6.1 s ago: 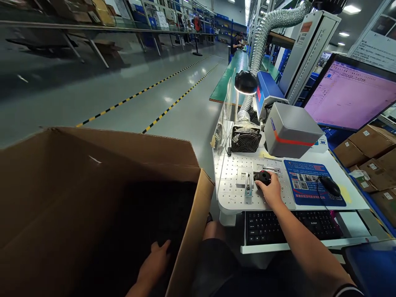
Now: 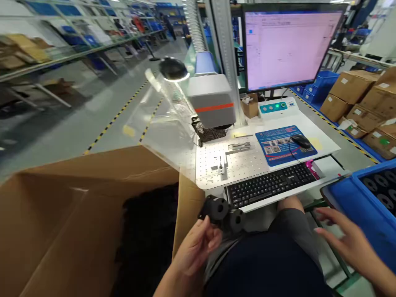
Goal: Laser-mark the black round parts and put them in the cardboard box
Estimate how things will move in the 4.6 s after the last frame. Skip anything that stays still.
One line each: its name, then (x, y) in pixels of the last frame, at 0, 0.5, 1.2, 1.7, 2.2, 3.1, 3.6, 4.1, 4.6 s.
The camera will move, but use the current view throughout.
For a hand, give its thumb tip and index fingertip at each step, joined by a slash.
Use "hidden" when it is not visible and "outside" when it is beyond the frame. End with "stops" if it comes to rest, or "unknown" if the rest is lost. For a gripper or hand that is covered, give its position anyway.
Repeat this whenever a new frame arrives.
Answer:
black round plastic part: (236, 220) (216, 244) (229, 156) stops
black round plastic part: (216, 209) (200, 229) (186, 229) (186, 226) (170, 241) (171, 237) (172, 234) (177, 231) (175, 231)
left hand: (203, 219)/(204, 237) (190, 241)/(198, 245) (183, 230)/(196, 221) (180, 226)/(190, 216) (163, 244)/(181, 229) (160, 240)/(177, 221) (162, 236)/(177, 224) (167, 232)/(181, 220) (166, 232)/(182, 221)
right hand: (323, 233)/(320, 213) (233, 247)/(205, 234) (224, 159)/(235, 154) (229, 162)/(233, 161) (231, 162)/(235, 158) (235, 161)/(235, 159) (251, 174)/(248, 168) (261, 203)/(254, 198) (246, 178)/(245, 169)

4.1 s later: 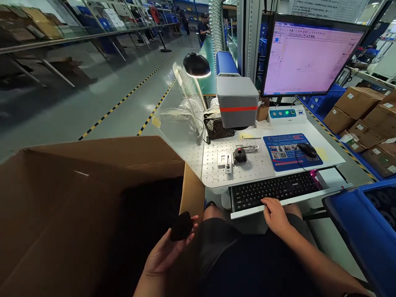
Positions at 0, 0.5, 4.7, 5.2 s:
black round plastic part: (181, 226) (180, 225) hidden (205, 230)
right hand: (267, 206)/(260, 201) (254, 179)/(254, 171) outside unknown

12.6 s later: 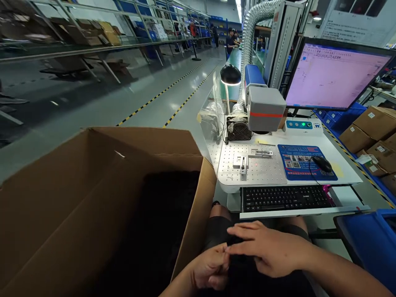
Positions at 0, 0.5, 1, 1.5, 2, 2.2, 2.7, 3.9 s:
black round plastic part: (244, 215) (259, 203) (251, 159) stops
black round plastic part: hidden hidden hidden (215, 213) (217, 213) (216, 212) (218, 208) (212, 205)
left hand: (235, 262)/(237, 266) (227, 246)/(245, 228) unknown
right hand: (260, 261)/(226, 252) (257, 213)/(254, 193) (247, 163)/(254, 155) (246, 162)/(253, 151) (251, 166)/(257, 157) (251, 166)/(257, 157) (269, 199)/(271, 189) (254, 167)/(261, 159)

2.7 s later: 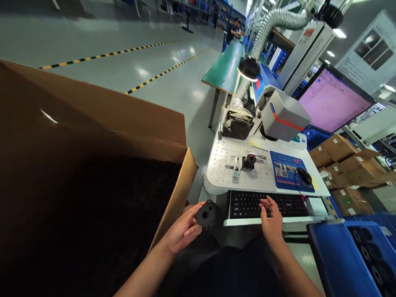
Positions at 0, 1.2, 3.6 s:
black round plastic part: (249, 162) (249, 162) outside
black round plastic part: (207, 214) (199, 209) hidden
left hand: (203, 210)/(205, 205) (195, 206)/(187, 215) unknown
right hand: (264, 208)/(267, 198) (251, 172)/(258, 165) (394, 296)/(387, 283)

